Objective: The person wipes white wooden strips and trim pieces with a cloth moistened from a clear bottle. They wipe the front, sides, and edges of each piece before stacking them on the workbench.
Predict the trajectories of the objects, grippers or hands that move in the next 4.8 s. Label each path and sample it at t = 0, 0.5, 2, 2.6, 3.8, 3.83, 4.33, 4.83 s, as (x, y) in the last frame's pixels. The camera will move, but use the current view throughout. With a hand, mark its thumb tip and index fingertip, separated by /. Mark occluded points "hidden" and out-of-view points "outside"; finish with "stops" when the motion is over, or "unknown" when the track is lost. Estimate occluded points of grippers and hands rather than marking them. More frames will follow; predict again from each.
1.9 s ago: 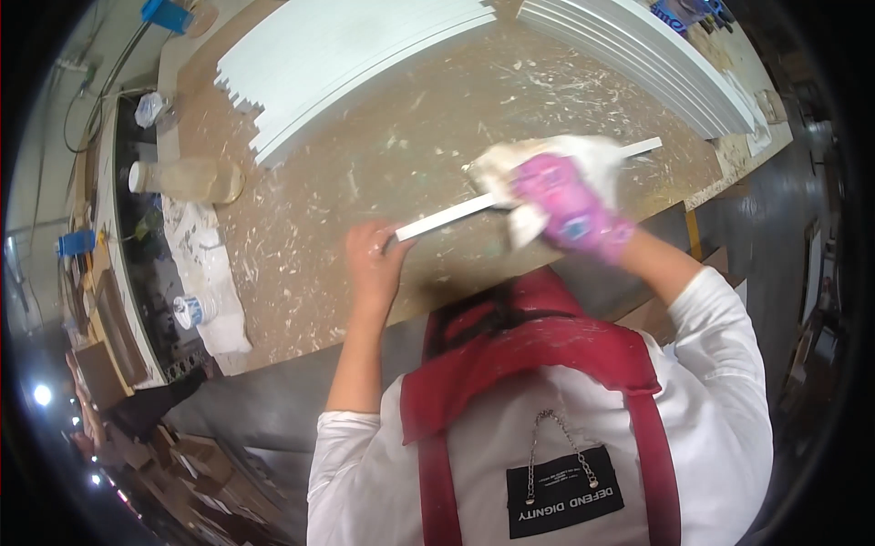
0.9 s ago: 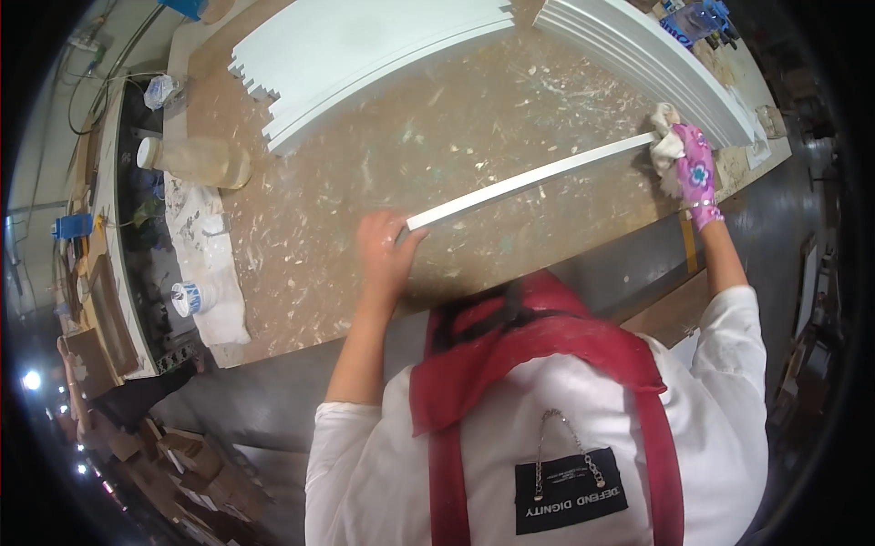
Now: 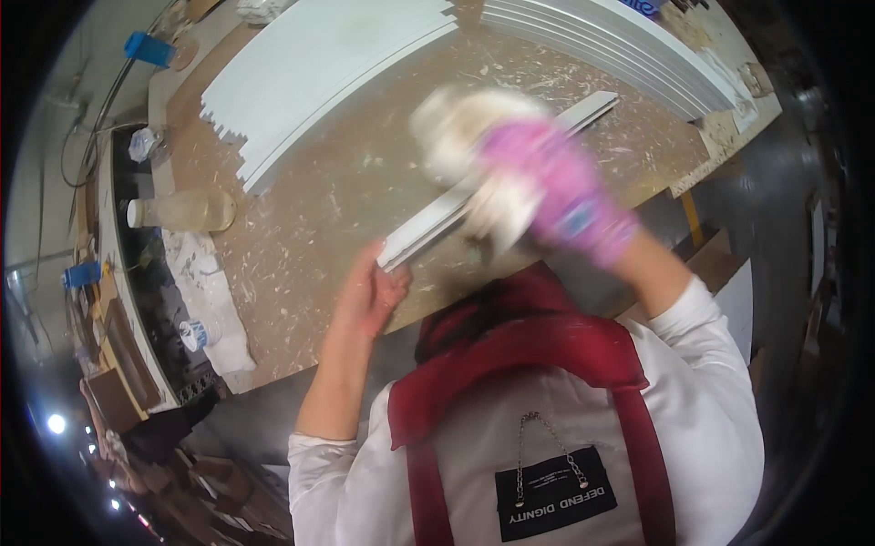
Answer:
stained white cloth: (479, 150) (607, 75) (598, 111) (684, 153) (687, 140) (688, 139) (689, 142) (695, 132)
white wooden strip: (462, 198) (495, 168) (367, 92) (352, 102) stops
white wooden strip: hidden hidden (636, 26) (638, 30) (639, 34) (640, 34) (634, 50) (641, 77)
stack of white wooden strips: (615, 44) (615, 44) (615, 44) (619, 53) (615, 60) (616, 60) (607, 77) (619, 106)
left hand: (381, 239)/(396, 243) (366, 250)/(377, 271) (386, 54)/(372, 21) (490, 25)/(491, 4) (483, 40)/(483, 25) (481, 40)/(480, 22) (495, 71)/(488, 51) (537, 136)/(507, 84)
right hand: (512, 174)/(499, 157) (615, 83)/(612, 66) (614, 132)/(609, 108) (711, 140)/(701, 128) (707, 144)/(705, 130) (705, 143)/(703, 128) (708, 143)/(705, 130) (720, 117)/(709, 109)

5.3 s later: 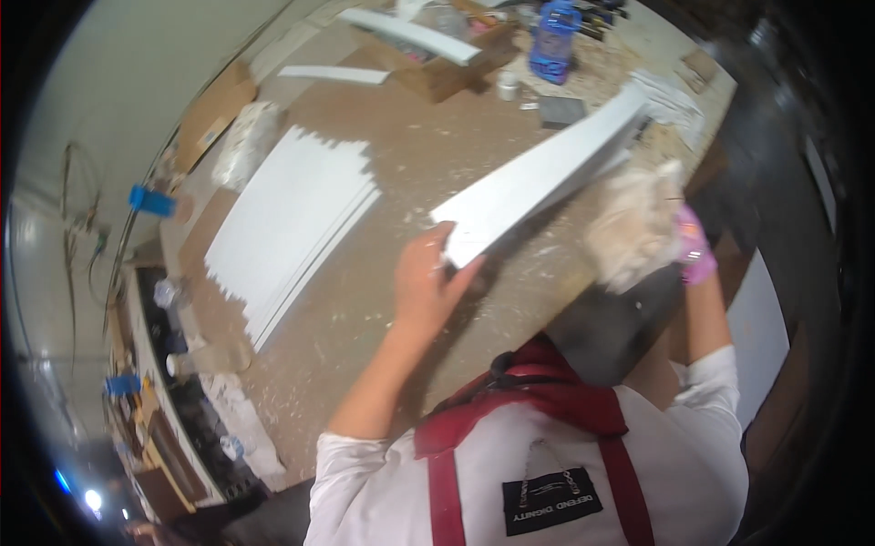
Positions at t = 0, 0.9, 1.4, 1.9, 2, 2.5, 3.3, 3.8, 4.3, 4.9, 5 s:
stained white cloth: (634, 225) (433, 329) (532, 262) (587, 233) (636, 229) (551, 252) (446, 323) (424, 339) (564, 250) (579, 274) (522, 311)
white wooden strip: (547, 171) (475, 330) (472, 327) (493, 310) (497, 310) (475, 320) (455, 335) (469, 323) (465, 332) (475, 332) (456, 339)
stack of white wooden strips: (558, 182) (537, 179) stops
left hand: (472, 259)/(449, 225) (415, 377)/(373, 344) (408, 388)/(367, 354) (394, 385)/(385, 365) (395, 384)/(385, 363) (399, 384)/(387, 363) (408, 380)/(370, 350) (406, 378)/(373, 348) (402, 382)/(376, 355) (393, 389)/(404, 382) (383, 382)/(402, 383)
right hand: (670, 198)/(653, 188) (437, 369)/(416, 351) (525, 295)/(521, 270) (561, 269)/(567, 250) (616, 231)/(622, 217) (542, 283)/(542, 264) (450, 360)/(427, 355) (414, 382)/(402, 371) (545, 287)/(549, 251) (590, 273)/(581, 248) (530, 321)/(521, 290)

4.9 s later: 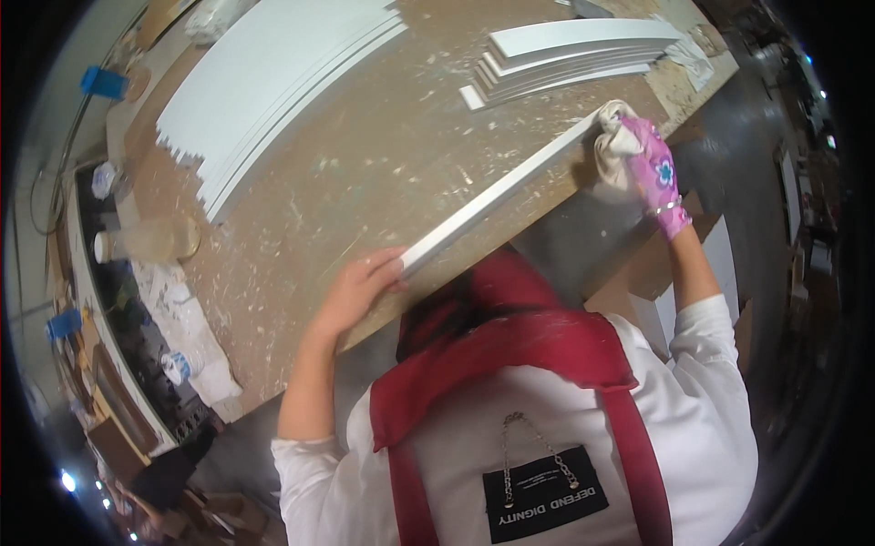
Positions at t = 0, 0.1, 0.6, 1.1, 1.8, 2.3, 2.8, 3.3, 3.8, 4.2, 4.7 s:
stained white cloth: (614, 147) (567, 165) (488, 187) (532, 149) (539, 173) (462, 174) (452, 188) (575, 147) (408, 192) (315, 247) (313, 248)
white wooden strip: (506, 187) (490, 187) (492, 187) (483, 199) (445, 190) (419, 191) (410, 197) (424, 188) (401, 205) (426, 186) (480, 149)
left hand: (394, 259)/(402, 254) (380, 250)/(400, 256) (387, 251)/(397, 250) (373, 271)/(382, 267) (351, 268)/(335, 247) (330, 267)/(327, 249) (308, 277)/(297, 254) (341, 266)/(321, 230) (458, 213)/(455, 181) (488, 207)/(473, 164) (483, 206)/(470, 163)
right hand: (626, 148)/(618, 123) (575, 178)/(568, 143) (462, 240)/(441, 218) (495, 185)/(505, 155) (562, 181)/(544, 151) (469, 193)/(450, 175) (467, 206)/(442, 177) (581, 155)/(572, 134) (436, 195)/(397, 176) (318, 288)/(313, 280) (335, 279)/(321, 275)

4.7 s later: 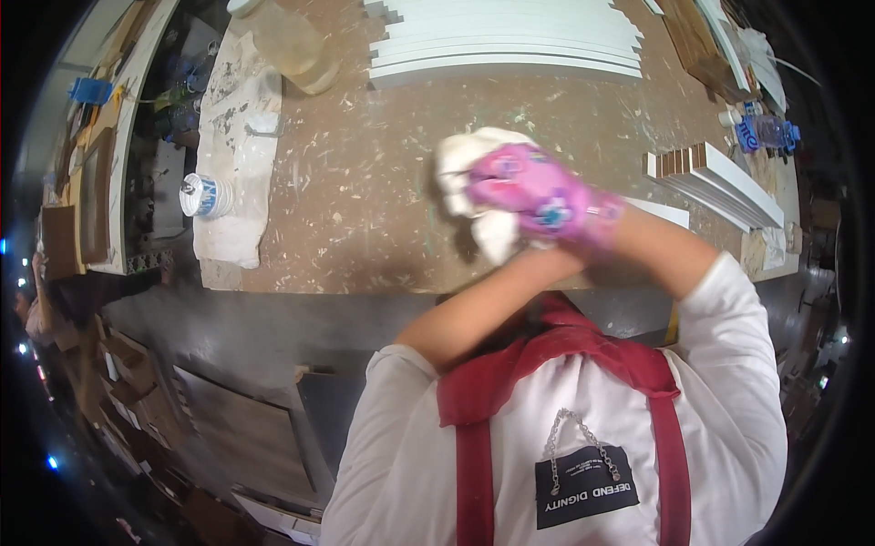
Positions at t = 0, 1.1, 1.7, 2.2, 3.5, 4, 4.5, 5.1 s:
stained white cloth: (479, 180) (521, 173) (534, 165) (552, 152) (541, 153) (591, 157) (479, 170) (438, 167)
white wooden strip: (649, 212) (637, 207) (637, 207) (637, 207) (637, 207) (637, 207) (610, 207) (659, 212)
clear bottle with white cap: (290, 44) (290, 44) (296, 31) (441, 79) (329, 60) (273, 63) stops
left hand: (609, 250)/(618, 211) (446, 131)/(430, 112) (312, 57)/(256, 40) (389, 98)/(404, 43) (344, 97)/(308, 57) (373, 146)/(353, 125) (590, 233)/(601, 197) (591, 241)/(600, 194)
right hand: (478, 223)/(468, 210) (572, 139)/(529, 140) (563, 150)/(528, 143) (572, 144)/(545, 128) (581, 124)/(540, 118) (622, 147)/(603, 130) (453, 221)/(429, 198) (452, 168)/(434, 160)

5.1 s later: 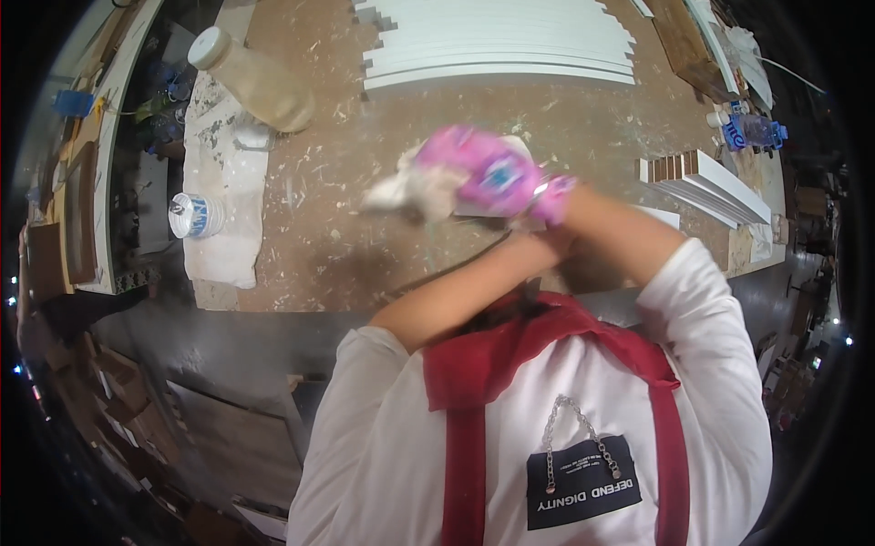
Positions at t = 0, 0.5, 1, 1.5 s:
stained white cloth: (435, 184) (484, 106) (559, 169) (678, 255)
white wooden strip: (649, 216) (529, 205) (570, 209) (594, 214)
left hand: (582, 245)/(590, 198) (581, 253)/(588, 206) (452, 228)/(442, 177) (436, 228)/(437, 184)
right hand: (449, 185)/(430, 177) (484, 119)/(468, 107) (568, 203)/(559, 183) (670, 257)/(673, 240)

